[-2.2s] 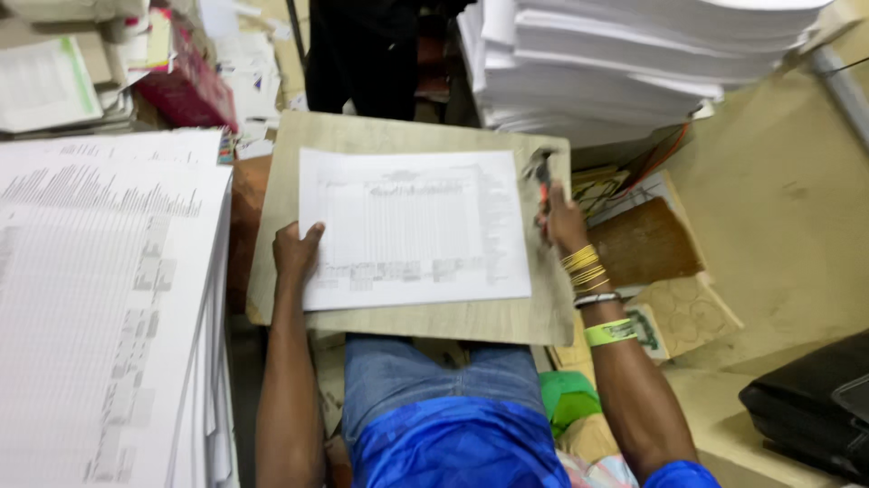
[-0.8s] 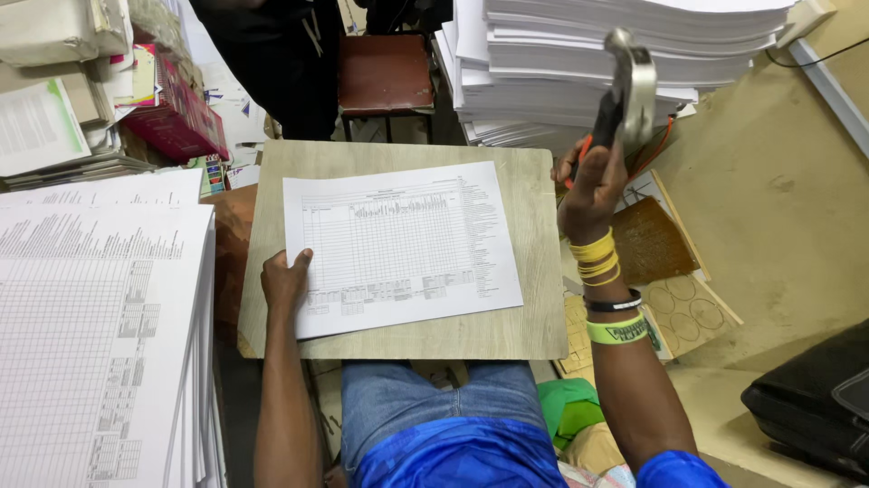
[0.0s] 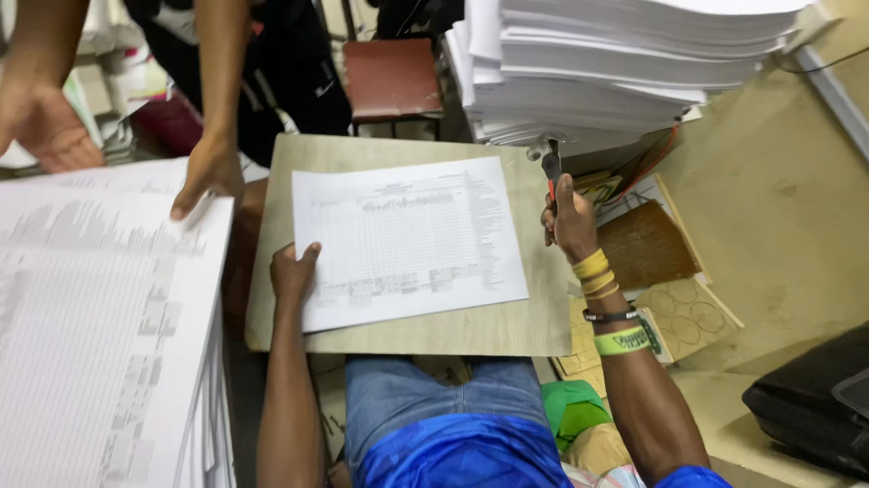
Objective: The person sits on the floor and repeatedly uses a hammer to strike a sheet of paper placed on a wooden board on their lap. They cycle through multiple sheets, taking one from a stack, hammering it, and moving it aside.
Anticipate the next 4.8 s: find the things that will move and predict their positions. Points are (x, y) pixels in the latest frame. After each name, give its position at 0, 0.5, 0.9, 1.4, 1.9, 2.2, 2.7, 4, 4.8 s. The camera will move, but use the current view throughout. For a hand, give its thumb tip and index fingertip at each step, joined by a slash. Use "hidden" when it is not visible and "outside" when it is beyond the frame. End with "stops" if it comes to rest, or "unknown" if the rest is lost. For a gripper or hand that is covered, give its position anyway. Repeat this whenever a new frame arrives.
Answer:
claw hammer with black and orange handle: (551, 169) (559, 219) (603, 244) (571, 299) (553, 268) (529, 233) (528, 181) (545, 235) (543, 236)
white printed form sheets: (407, 243) (407, 240) (411, 236) (403, 236) (412, 233) (409, 234) (415, 232) (135, 355) (135, 355)
right hand: (574, 177)/(552, 210) (570, 241)/(547, 267) (606, 271)/(576, 289) (580, 324)/(560, 340) (570, 281)/(555, 316) (543, 241)/(536, 269) (528, 186)/(522, 235) (553, 242)/(537, 267) (550, 245)/(534, 271)

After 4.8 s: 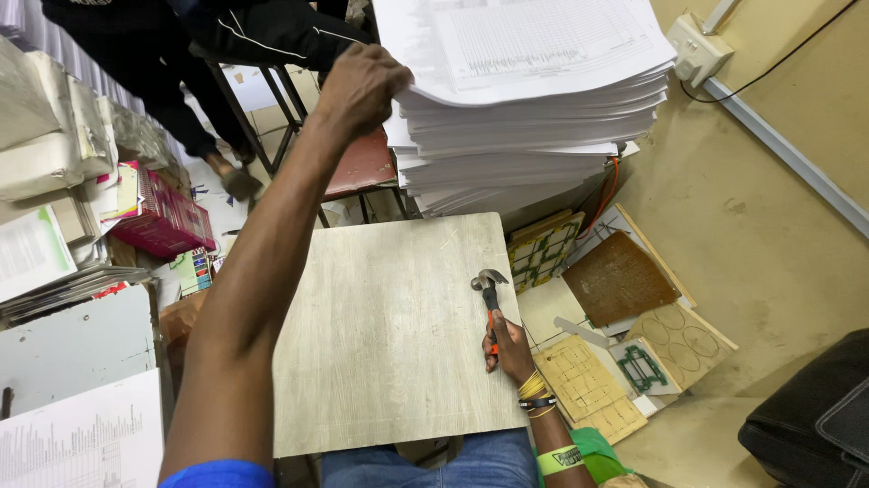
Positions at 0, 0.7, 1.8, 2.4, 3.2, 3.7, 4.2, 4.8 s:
claw hammer with black and orange handle: (492, 309) (545, 345) (612, 458) (571, 372) (563, 340) (552, 342) (495, 328) (541, 275)
white printed form sheets: (523, 41) (378, 364) (381, 361) (382, 342) (381, 356) stops
left hand: (400, 88)/(413, 97) (241, 286)/(244, 316) (288, 364)/(291, 361) stops
right hand: (498, 318)/(491, 345) (546, 365)/(535, 363) (582, 465)/(564, 444) (577, 416)/(555, 428) (565, 375)/(541, 373) (524, 345)/(517, 367) (516, 338)/(515, 366) (517, 300)/(510, 303)

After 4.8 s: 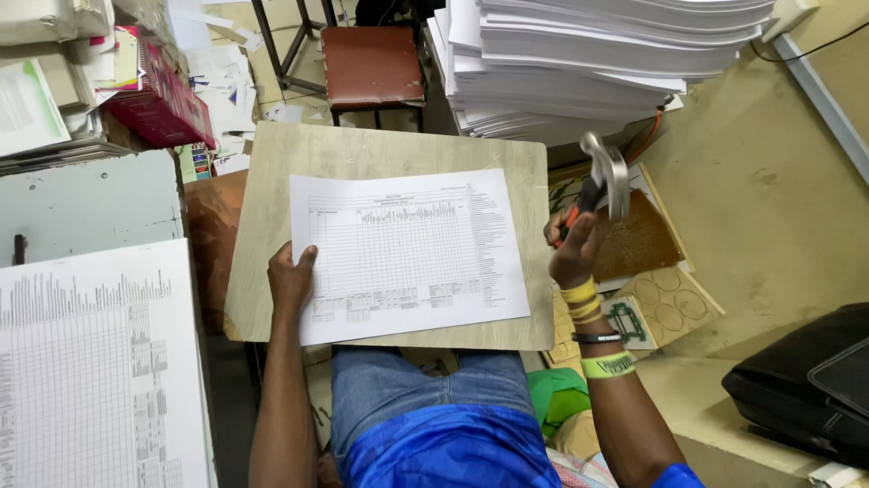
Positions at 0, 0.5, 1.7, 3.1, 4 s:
claw hammer with black and orange handle: (591, 194) (537, 216) (574, 187) (627, 255) (558, 284)
right hand: (563, 215)/(549, 220) (543, 216)/(532, 258) (569, 212)/(547, 225) (622, 282)/(595, 289) (566, 309)/(554, 330)

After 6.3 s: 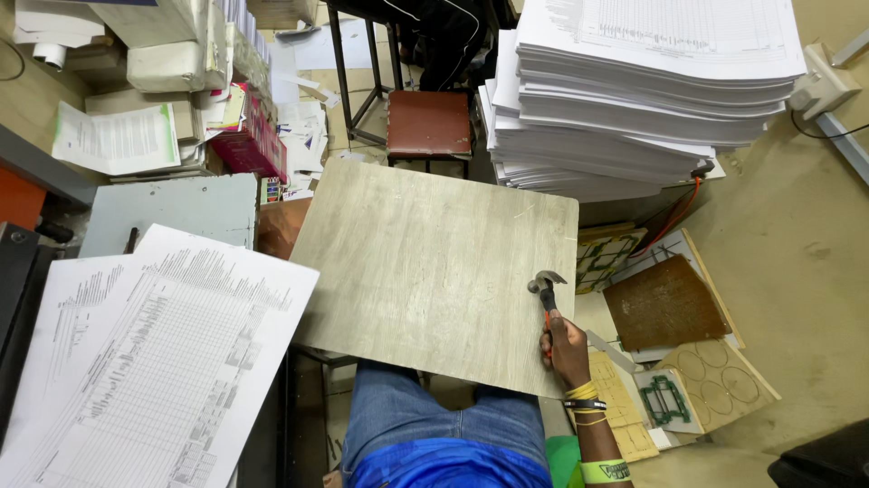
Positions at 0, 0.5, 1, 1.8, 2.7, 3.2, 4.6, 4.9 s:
claw hammer with black and orange handle: (549, 305) (544, 309) (547, 311) (551, 313) (571, 358) (622, 363) (553, 301) (550, 299)
white printed form sheets: (659, 27) (659, 27) (670, 19) (680, 34) (440, 297) (439, 289) stops
right hand: (556, 318)/(548, 341) (547, 326)/(540, 347) (552, 328)/(545, 351) (556, 332)/(549, 353) (581, 382)/(564, 395) (626, 394)/(594, 401) (561, 315)/(553, 341) (565, 310)/(552, 330)

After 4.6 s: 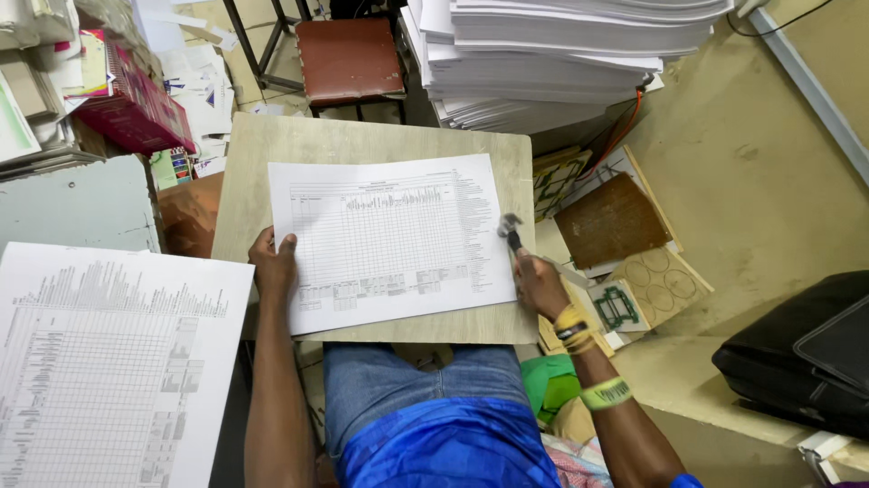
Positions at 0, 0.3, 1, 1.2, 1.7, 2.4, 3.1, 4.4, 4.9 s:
claw hammer with black and orange handle: (515, 244) (511, 242) (606, 126) (512, 186) (513, 161) (519, 165) (519, 239) (537, 288) (513, 288)
white printed form sheets: (391, 243) (389, 241) (393, 239) (396, 238) (393, 237) (393, 240) (393, 237) (398, 246) (72, 408)
left hand: (292, 234)/(290, 223) (295, 235)/(291, 224) (297, 236)/(294, 228) (296, 234)/(294, 226) (297, 235)/(291, 227) (300, 237)/(294, 231) (299, 238)/(295, 232) (294, 244)/(290, 249) outside
right hand: (525, 257)/(519, 284) (528, 252)/(517, 273) (613, 155)/(575, 160) (504, 190)/(510, 205) (525, 171)/(515, 196) (525, 167)/(519, 199) (523, 251)/(523, 271) (549, 300)/(535, 326) (521, 304)/(520, 332)

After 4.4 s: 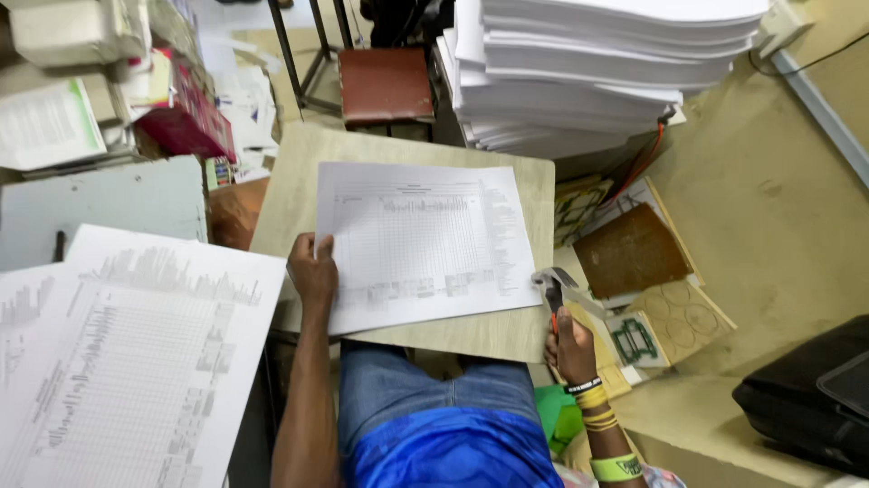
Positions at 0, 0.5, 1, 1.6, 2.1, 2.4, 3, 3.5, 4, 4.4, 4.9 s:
claw hammer with black and orange handle: (555, 304) (532, 302) (533, 299) (575, 312) (568, 314) (575, 321) (607, 326) (621, 341) (547, 324) (538, 325) (549, 272)
white printed form sheets: (426, 247) (115, 374) (100, 347) (176, 225) stops
white printed form sheets: hidden outside outside outside outside outside (472, 129) (422, 256) stops
left hand: (328, 241)/(324, 246) (45, 452)/(47, 481) (221, 348)/(176, 321) outside outside/(522, 0) (527, 59)/(567, 0) (336, 120)/(311, 157) (327, 230)/(303, 248) (329, 228)/(323, 222) stops
right hand: (567, 316)/(552, 341) (539, 317)/(536, 345) (535, 316)/(532, 339) (567, 331)/(569, 358) (563, 335)/(557, 351) (566, 342)/(566, 362) (597, 347)/(593, 364) (614, 374)/(583, 376) (553, 339)/(542, 370) (542, 345)/(534, 367) (558, 285)/(546, 314)

